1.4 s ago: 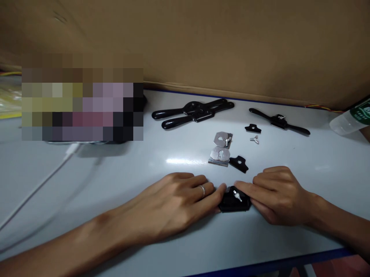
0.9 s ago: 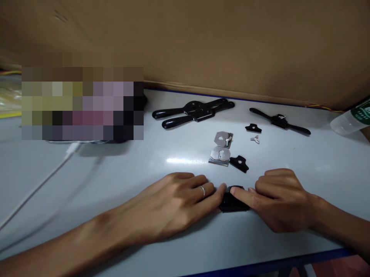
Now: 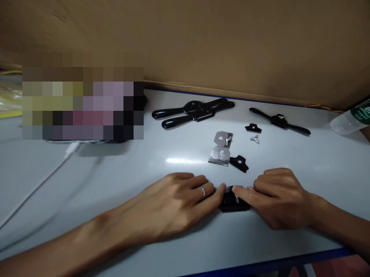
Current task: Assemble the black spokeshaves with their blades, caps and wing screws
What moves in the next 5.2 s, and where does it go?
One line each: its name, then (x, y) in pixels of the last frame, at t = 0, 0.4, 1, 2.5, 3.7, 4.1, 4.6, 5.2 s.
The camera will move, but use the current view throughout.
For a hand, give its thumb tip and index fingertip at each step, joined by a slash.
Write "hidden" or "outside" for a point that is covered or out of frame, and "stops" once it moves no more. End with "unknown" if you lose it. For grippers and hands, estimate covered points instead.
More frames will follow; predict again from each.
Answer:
right hand: (255, 189)/(235, 192) (256, 188)/(253, 200) (251, 202)/(249, 211) (259, 218)/(250, 223) (259, 211)/(250, 217) (259, 211)/(246, 216) (260, 210)/(247, 214) (265, 206)/(256, 216)

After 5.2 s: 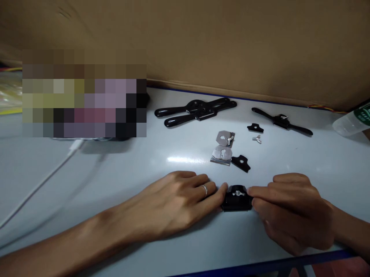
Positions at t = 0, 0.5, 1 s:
right hand: (268, 206)/(258, 216) (264, 208)/(243, 209) (265, 207)/(252, 215)

